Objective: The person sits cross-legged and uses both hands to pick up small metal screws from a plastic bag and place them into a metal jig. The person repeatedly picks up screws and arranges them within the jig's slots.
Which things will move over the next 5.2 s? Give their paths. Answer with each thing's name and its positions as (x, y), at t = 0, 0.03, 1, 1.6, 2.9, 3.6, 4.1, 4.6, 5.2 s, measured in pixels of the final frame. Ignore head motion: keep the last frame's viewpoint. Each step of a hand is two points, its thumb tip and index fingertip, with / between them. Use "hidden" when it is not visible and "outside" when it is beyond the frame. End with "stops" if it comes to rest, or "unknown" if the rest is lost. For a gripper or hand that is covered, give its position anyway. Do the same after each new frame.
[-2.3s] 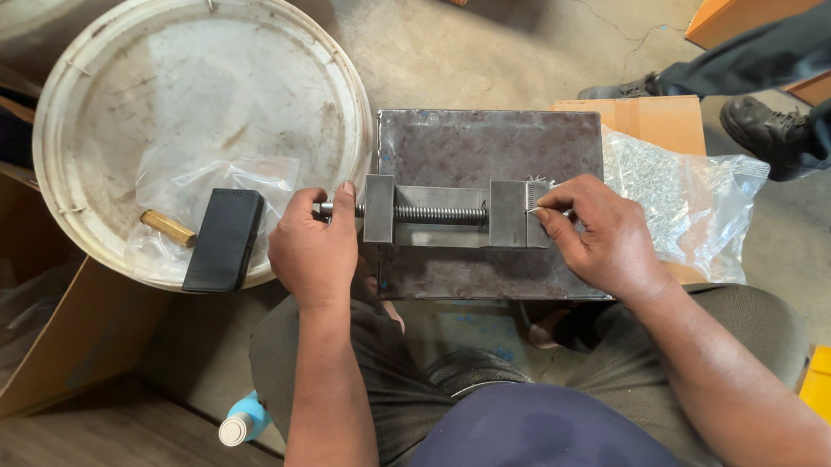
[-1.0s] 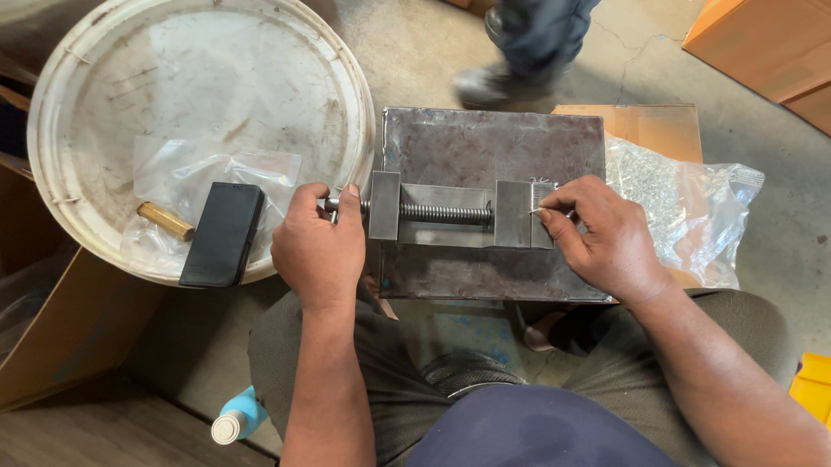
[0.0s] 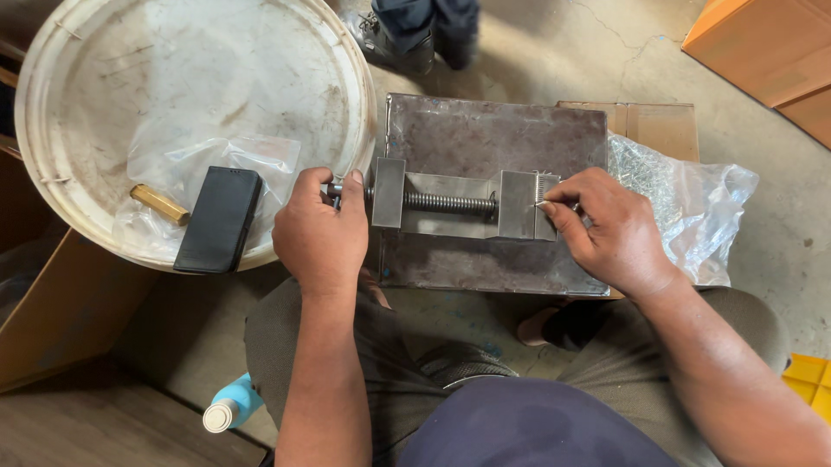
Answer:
small silver screw: (539, 204) (539, 204) (538, 200) (579, 182) (553, 285) (530, 293) (559, 243) (540, 214) (539, 218)
left hand: (355, 175)/(333, 179) (355, 175)/(332, 179) (352, 180)/(328, 181) (341, 178)/(321, 173) (524, 302)/(522, 281) (525, 293)/(521, 311) (516, 284)/(512, 291) (525, 288)/(516, 285) (527, 291)/(517, 286)
right hand: (549, 206)/(554, 199) (548, 207)/(554, 200) (543, 206)/(545, 196) (587, 192)/(590, 180) (578, 286)/(570, 289) (541, 301)/(539, 294) (561, 250)/(566, 244) (551, 218)/(553, 211) (551, 224)/(552, 216)

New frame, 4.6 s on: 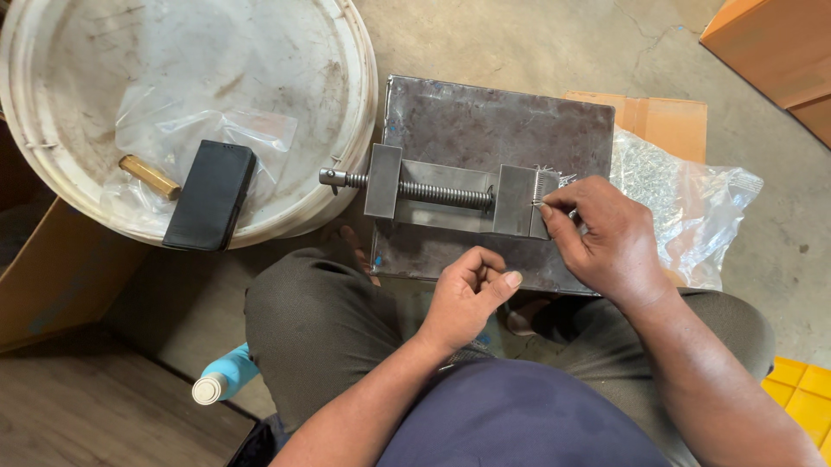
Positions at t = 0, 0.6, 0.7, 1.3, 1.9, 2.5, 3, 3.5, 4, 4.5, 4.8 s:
small silver screw: hidden hidden hidden hidden hidden hidden hidden hidden (552, 234) (524, 272) (519, 281)
left hand: (515, 277)/(507, 272) (517, 279)/(508, 274) (517, 279)/(508, 273) (515, 281)/(505, 273) (512, 283)/(503, 278) (512, 284)/(501, 279) (513, 285)/(503, 281) (515, 283)/(505, 277) (514, 284)/(506, 276) (532, 296)/(525, 268) (524, 301)/(522, 292)
right hand: (548, 209)/(550, 202) (547, 214)/(549, 207) (547, 218)/(549, 211) (562, 218)/(562, 204) (586, 219)/(589, 201) (588, 222)/(590, 206) (553, 238)/(550, 230) (573, 251)/(573, 237) (556, 241)/(562, 236) (538, 270)/(532, 276) (528, 282)/(523, 287)

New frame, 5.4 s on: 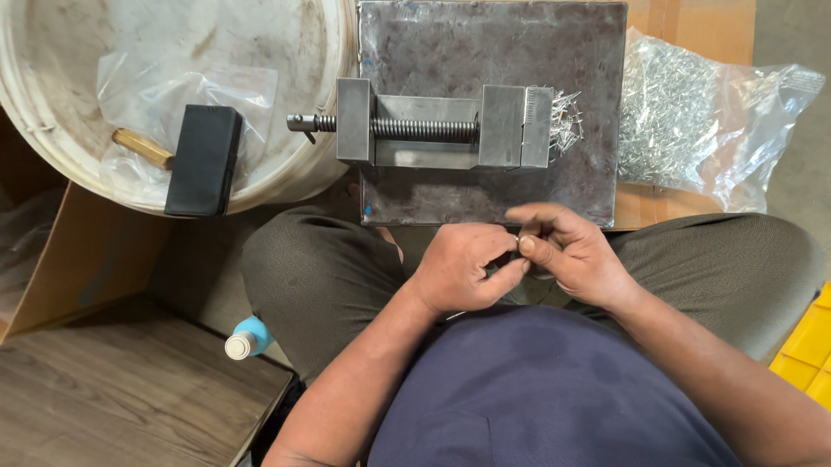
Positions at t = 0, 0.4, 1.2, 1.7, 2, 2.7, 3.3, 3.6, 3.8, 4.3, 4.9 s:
small silver screw: (518, 239) (521, 248) (540, 154) (529, 157) stops
small silver screw: hidden hidden hidden hidden hidden (567, 137) (576, 158) (568, 180) (568, 195) (567, 202) (542, 189)
left hand: (522, 267)/(511, 258) (528, 270)/(506, 264) (507, 221)/(495, 216) (511, 224)/(497, 217) (510, 223)/(498, 215) (520, 222)/(506, 217) (578, 220)/(566, 196) (580, 191)/(581, 192) (565, 198)/(568, 204) (561, 203)/(561, 202) (511, 189)/(513, 192)
right hand: (525, 244)/(515, 229) (528, 253)/(521, 244) (553, 160)/(560, 153) (535, 162)/(538, 150) (563, 145)/(563, 130) (571, 144)/(576, 136) (587, 161)/(582, 158) (582, 172)/(577, 168) (583, 175)/(582, 166) (573, 213)/(582, 206) (561, 190)/(563, 182)

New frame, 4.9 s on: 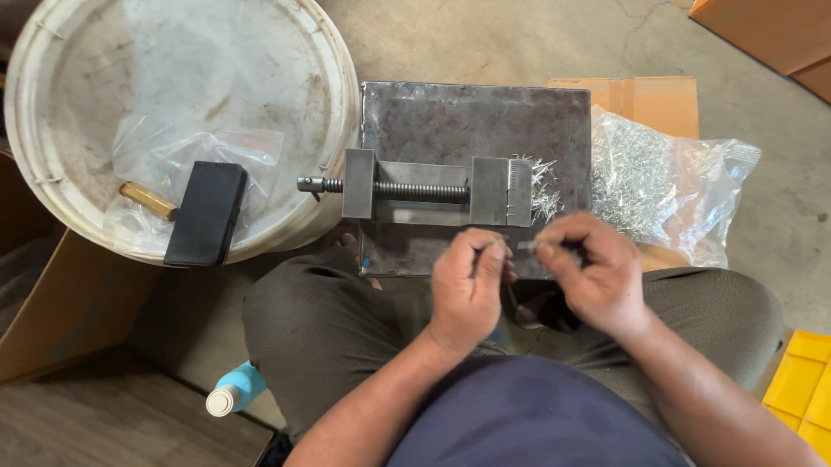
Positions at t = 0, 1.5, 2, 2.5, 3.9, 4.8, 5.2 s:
small silver screw: (527, 245) (522, 254) (517, 252) (522, 211) stops
left hand: (501, 245)/(503, 248) (507, 251)/(525, 259) (502, 239)/(516, 261) (507, 240)/(515, 259) (514, 244)/(517, 255) (523, 252)/(523, 259) (530, 256)/(529, 261)
right hand: (544, 246)/(545, 239) (530, 260)/(531, 246) (526, 262)/(533, 248) (538, 217)/(543, 209) (552, 233)/(552, 219) (555, 207)/(559, 199) (566, 206)/(567, 200)

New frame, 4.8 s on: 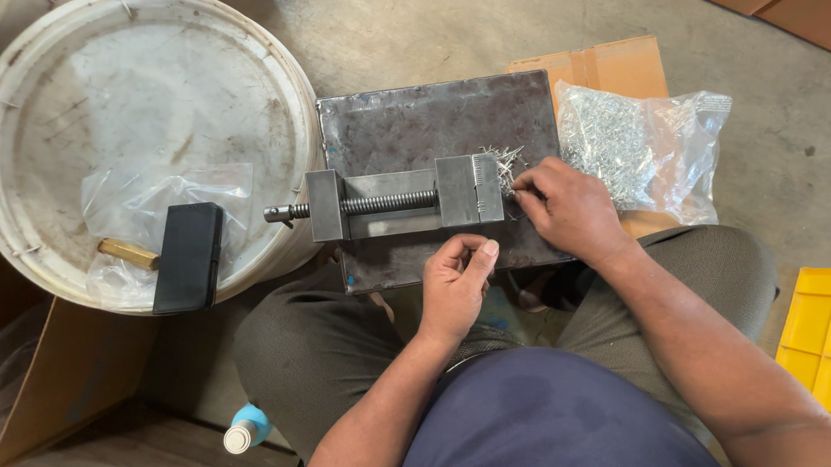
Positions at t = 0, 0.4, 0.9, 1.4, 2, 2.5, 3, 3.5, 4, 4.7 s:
small silver screw: (512, 192) (524, 189) (509, 247) (507, 244) (487, 206) (487, 205) (485, 208) hidden hidden hidden
left hand: (492, 246)/(495, 253) (499, 249)/(501, 254) (499, 249)/(511, 261) (493, 250)/(498, 250) (495, 248)/(494, 251) (496, 249)/(495, 252) (494, 249)/(493, 253) (496, 260)/(494, 269) (477, 252)/(465, 251) (578, 243)/(571, 235)
right hand: (519, 196)/(522, 188) (530, 194)/(531, 187) (515, 254)/(511, 246) (516, 243)/(514, 236) (494, 210)/(498, 202) (496, 209)/(498, 201) (526, 185)/(522, 171) (541, 212)/(541, 197) (500, 215)/(499, 201) (609, 213)/(621, 207)

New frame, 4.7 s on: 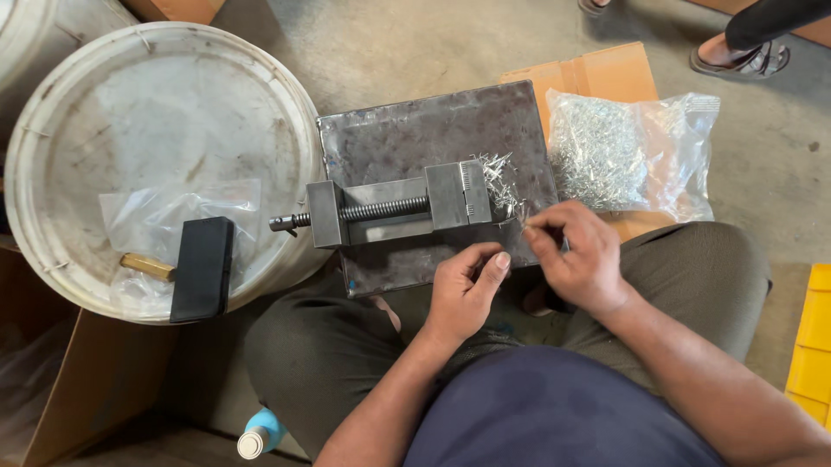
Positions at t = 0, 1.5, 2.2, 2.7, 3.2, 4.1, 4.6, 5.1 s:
small silver screw: (522, 221) (473, 288) (467, 291) (470, 291) (469, 287) (474, 257) (450, 255) (445, 258)
left hand: (505, 256)/(503, 249) (471, 299)/(474, 300) (467, 302)/(461, 303) (469, 301)/(469, 305) (461, 296)/(471, 303) (474, 298)/(479, 307) stops
right hand: (525, 226)/(533, 219) (484, 287)/(481, 291) (479, 289)/(472, 284) (482, 289)/(475, 282) (488, 289)/(473, 282) (480, 258)/(481, 256) (453, 256)/(458, 255) (449, 261)/(458, 257)

